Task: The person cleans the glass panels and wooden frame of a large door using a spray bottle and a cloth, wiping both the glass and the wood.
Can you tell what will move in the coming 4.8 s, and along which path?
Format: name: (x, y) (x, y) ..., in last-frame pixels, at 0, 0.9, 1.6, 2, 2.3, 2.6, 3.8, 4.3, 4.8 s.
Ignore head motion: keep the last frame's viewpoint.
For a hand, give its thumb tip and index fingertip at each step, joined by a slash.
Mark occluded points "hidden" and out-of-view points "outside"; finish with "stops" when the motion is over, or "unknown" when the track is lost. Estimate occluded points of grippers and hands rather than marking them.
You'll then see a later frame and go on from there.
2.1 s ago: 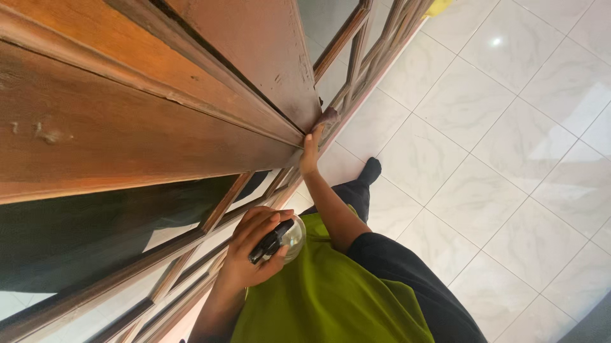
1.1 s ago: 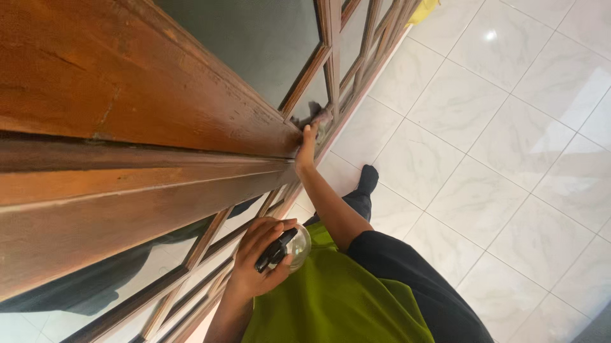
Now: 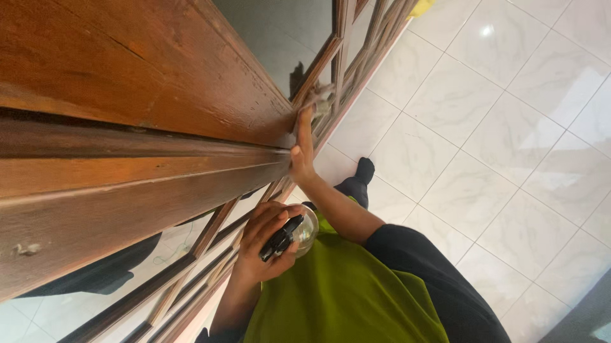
clear spray bottle with black trigger: (294, 234) (296, 234) (292, 238) (287, 241) (290, 240) (282, 236) (317, 279) (346, 312) (393, 302)
small mauve cleaning cloth: (320, 97) (326, 111) (331, 118) (331, 114) (314, 128) (317, 136) (368, 242) (383, 276) (426, 239)
left hand: (296, 237)/(285, 210) (297, 240)/(287, 213) (296, 241)/(282, 216) (289, 244)/(274, 219) (291, 244)/(281, 217) (284, 238)/(274, 209) (323, 271)/(336, 246) (357, 310)/(379, 283) (399, 297)/(428, 266)
right hand: (299, 143)/(309, 108) (321, 109)/(325, 105) (336, 113)/(331, 99) (344, 106)/(348, 97) (324, 115)/(322, 116) (326, 124)/(324, 121) (384, 237)/(377, 217) (396, 284)/(403, 255) (420, 273)/(434, 248)

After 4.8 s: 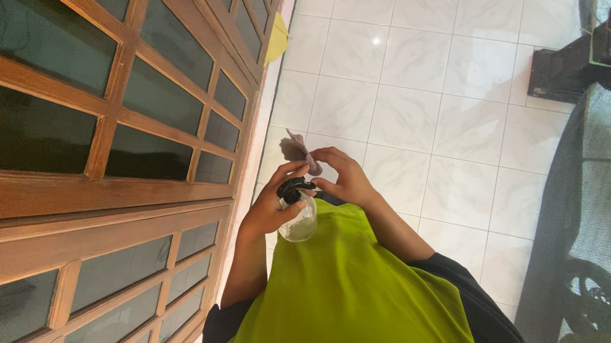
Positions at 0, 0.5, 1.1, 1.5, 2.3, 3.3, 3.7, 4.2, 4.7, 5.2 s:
clear spray bottle with black trigger: (297, 210) (311, 191) (318, 177) (284, 154) (211, 152) (207, 130) (210, 130) (210, 122) (206, 129) (204, 142)
small mauve cleaning cloth: (299, 152) (327, 151) (332, 143) (320, 109) (236, 25) (234, 42) (263, 71) (245, 56) (243, 75) (243, 96)
left hand: (301, 204)/(307, 169) (317, 183)/(321, 151) (321, 168)/(318, 139) (283, 149)/(275, 121) (212, 147)/(208, 120) (211, 135)/(205, 107) (216, 136)/(209, 108) (215, 128)/(211, 100) (211, 133)/(201, 104) (209, 144)/(198, 114)
right hand: (316, 183)/(314, 158) (342, 151)/(326, 141) (333, 144)/(337, 143) (321, 99)/(313, 106) (226, 53)/(232, 39) (233, 86)/(235, 63) (257, 66)/(251, 73) (242, 85)/(241, 75) (240, 81)/(238, 83) (245, 83)/(247, 85)

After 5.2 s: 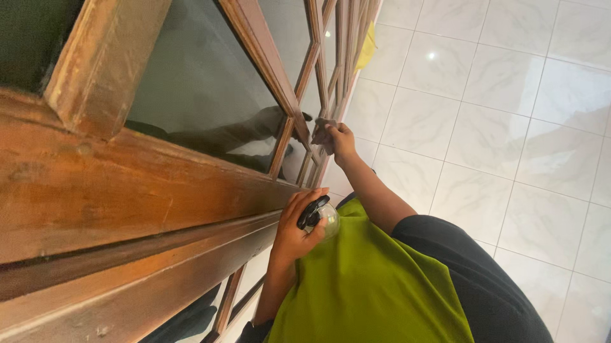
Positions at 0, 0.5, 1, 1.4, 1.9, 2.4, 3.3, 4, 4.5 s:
clear spray bottle with black trigger: (321, 218) (324, 217) (345, 209) (362, 201) (367, 203) (364, 205) (372, 205) (378, 201) (376, 200)
small mauve cleaning cloth: (324, 134) (321, 69) (339, 110) (355, 85) (336, 124) (345, 109) (368, 69) outside hidden
left hand: (323, 219)/(318, 188) (326, 218)/(320, 189) (347, 212)/(341, 181) (363, 205)/(354, 176) (371, 207)/(361, 178) (364, 210)/(353, 181) (370, 209)/(363, 177) (377, 204)/(373, 173) (379, 205)/(370, 178)
right hand: (328, 123)/(329, 124) (309, 99)/(320, 72) (338, 110)/(341, 97) (339, 121)/(347, 93) (340, 122)/(332, 119) (331, 152)/(337, 124) (346, 97)/(358, 74) (357, 61)/outside outside

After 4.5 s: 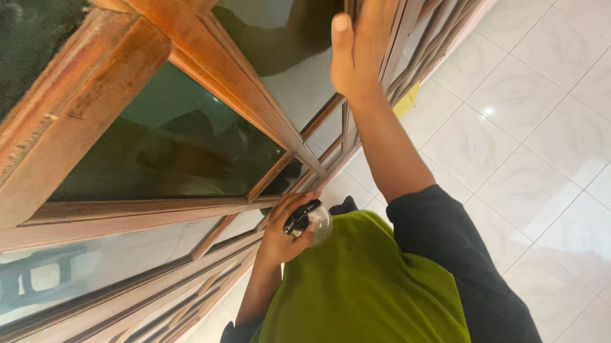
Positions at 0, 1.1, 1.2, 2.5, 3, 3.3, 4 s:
clear spray bottle with black trigger: (310, 221) (313, 228) (309, 228) (354, 279) (351, 280) (369, 261) (420, 261)
small mauve cleaning cloth: hidden hidden (289, 21) (352, 232) (345, 213) (375, 220) (399, 202)
left hand: (313, 227)/(310, 198) (314, 230)/(309, 202) (309, 230)/(305, 202) (350, 267)/(338, 250) (350, 272)/(337, 246) (368, 253)/(354, 224) (417, 250)/(397, 226)
right hand: (337, 31)/outside (245, 88)/(238, 9) (272, 80)/(275, 18) (351, 231)/(331, 224) (356, 202)/(345, 179) (360, 203)/(353, 194) (401, 190)/(392, 180)

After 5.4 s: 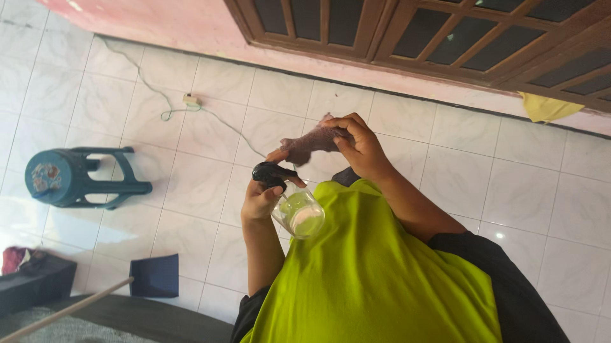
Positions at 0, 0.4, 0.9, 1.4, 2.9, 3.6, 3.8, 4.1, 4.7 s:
clear spray bottle with black trigger: (292, 202) (307, 197) (318, 159) (304, 137) (279, 74) (273, 69) (272, 68) (274, 74) (277, 75)
small mauve cleaning cloth: (313, 143) (311, 150) (339, 115) (321, 96) (307, 21) stops
left hand: (280, 193)/(288, 154) (312, 188)/(314, 155) (324, 146)/(309, 107) (311, 132)/(285, 91) (291, 73)/(269, 15) (283, 66)/(263, 9) (283, 67)/(261, 10) (286, 69)/(271, 17) (287, 75)/(272, 19)
right hand: (338, 141)/(328, 127) (326, 171)/(314, 125) (340, 108)/(330, 106) (330, 84)/(315, 84) (319, 29)/(322, 37) (317, 30)/(316, 36) (317, 28)/(315, 32) (316, 29)/(317, 33) (315, 28)/(313, 28)

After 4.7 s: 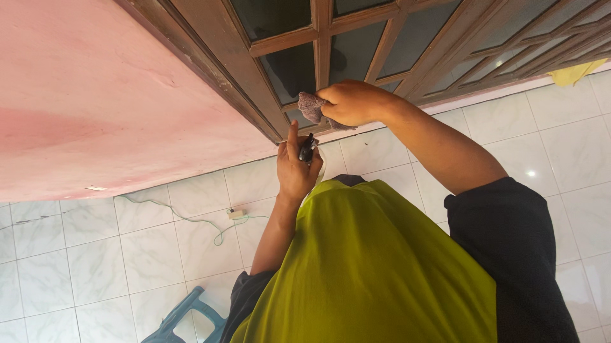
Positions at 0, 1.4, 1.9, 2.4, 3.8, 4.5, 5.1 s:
left hand: (316, 152)/(292, 120) (309, 147)/(280, 120) (309, 147)/(289, 121) (308, 146)/(285, 122) (318, 150)/(301, 121) (314, 149)/(296, 118) (305, 146)/(276, 118)
right hand: (325, 109)/(320, 109) (323, 110)/(317, 109) (321, 110)/(314, 110) (320, 111)/(318, 111) (316, 106)/(311, 104) (318, 105)/(310, 102) (320, 107)/(313, 106)

